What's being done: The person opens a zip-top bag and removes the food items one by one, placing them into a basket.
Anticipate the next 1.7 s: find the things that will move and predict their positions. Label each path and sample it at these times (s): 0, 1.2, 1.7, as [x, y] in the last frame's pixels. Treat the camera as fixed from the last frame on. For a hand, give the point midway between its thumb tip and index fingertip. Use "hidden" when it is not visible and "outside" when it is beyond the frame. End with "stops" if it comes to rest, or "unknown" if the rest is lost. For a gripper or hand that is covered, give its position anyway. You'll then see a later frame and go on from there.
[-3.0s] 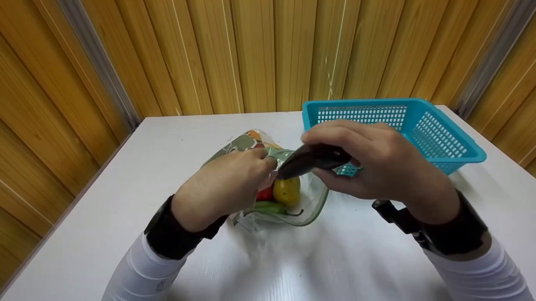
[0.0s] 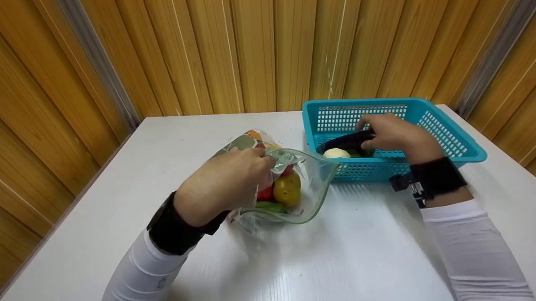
right hand: [364, 140] [368, 139] [347, 133]

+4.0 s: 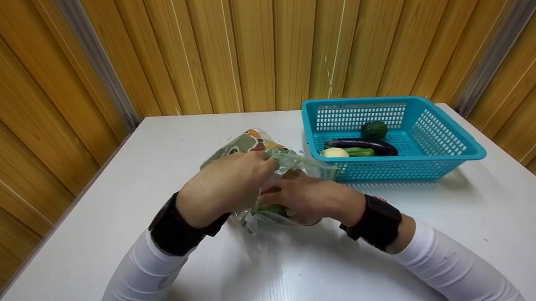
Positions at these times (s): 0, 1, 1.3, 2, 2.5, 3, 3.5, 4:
orange carrot with green stem: hidden hidden hidden hidden [266, 198] [276, 194] [300, 183] [329, 168]
right hand: [274, 211] [263, 222] [265, 221] [269, 220] [288, 219] [303, 202] [330, 184] [364, 166]

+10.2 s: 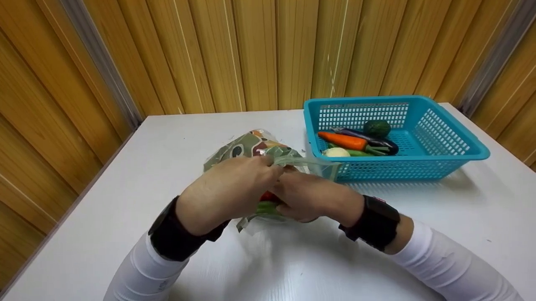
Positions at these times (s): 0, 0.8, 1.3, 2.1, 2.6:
long green pepper: [269, 208] [268, 208] [268, 208] [300, 189] [315, 175]
right hand: [272, 201] [271, 224] [267, 212] [306, 194] [325, 181]

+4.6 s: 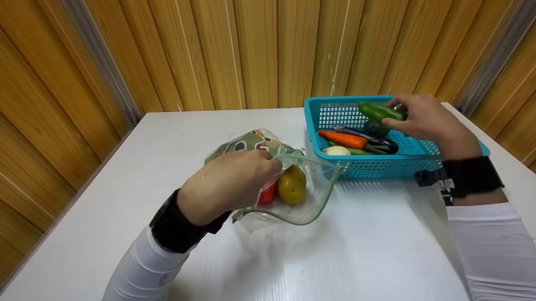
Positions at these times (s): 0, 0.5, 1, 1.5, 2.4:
long green pepper: [382, 114] [373, 135] [374, 138] [375, 140] [370, 134]
right hand: [389, 118] [383, 140] [383, 143] [379, 140] [358, 134]

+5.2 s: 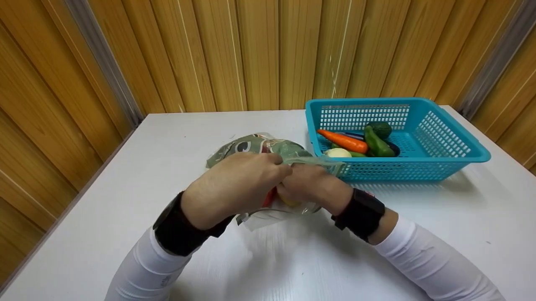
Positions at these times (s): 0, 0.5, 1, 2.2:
pink peach: hidden hidden [289, 186] [339, 155]
right hand: [283, 184] [283, 190] [285, 194] [323, 165]

